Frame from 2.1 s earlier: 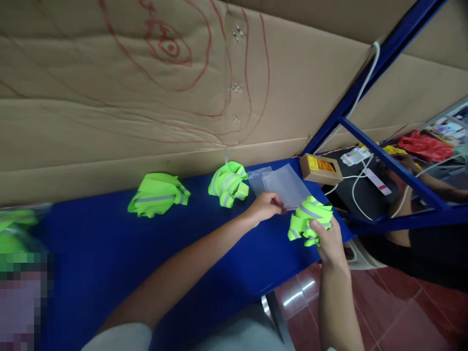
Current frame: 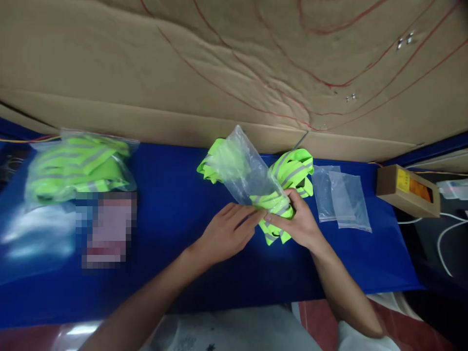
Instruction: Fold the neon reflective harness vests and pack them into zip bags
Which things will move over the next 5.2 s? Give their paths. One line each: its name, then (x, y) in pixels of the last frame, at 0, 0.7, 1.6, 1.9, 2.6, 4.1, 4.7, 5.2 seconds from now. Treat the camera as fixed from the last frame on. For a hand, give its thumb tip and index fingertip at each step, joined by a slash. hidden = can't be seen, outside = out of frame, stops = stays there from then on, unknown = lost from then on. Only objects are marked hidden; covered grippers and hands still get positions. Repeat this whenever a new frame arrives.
folded neon reflective vest: (276, 216) (258, 219) (264, 216) (263, 215) (251, 200) (232, 245) stops
clear zip bag: (245, 172) (224, 162) (247, 187) (243, 185) (242, 186) (235, 232) stops
left hand: (253, 223)/(266, 215) (253, 213)/(252, 195) (271, 234)/(265, 204) (269, 236)/(268, 206) (264, 225)/(266, 203) (225, 202)/(240, 208) (221, 199)/(236, 206) (225, 202)/(240, 209)
right hand: (263, 216)/(276, 201) (252, 220)/(262, 205) (291, 200)/(280, 199) (291, 203)/(281, 199) (260, 211)/(272, 186) (265, 215)/(268, 216) (266, 212)/(270, 216) (262, 214)/(267, 218)

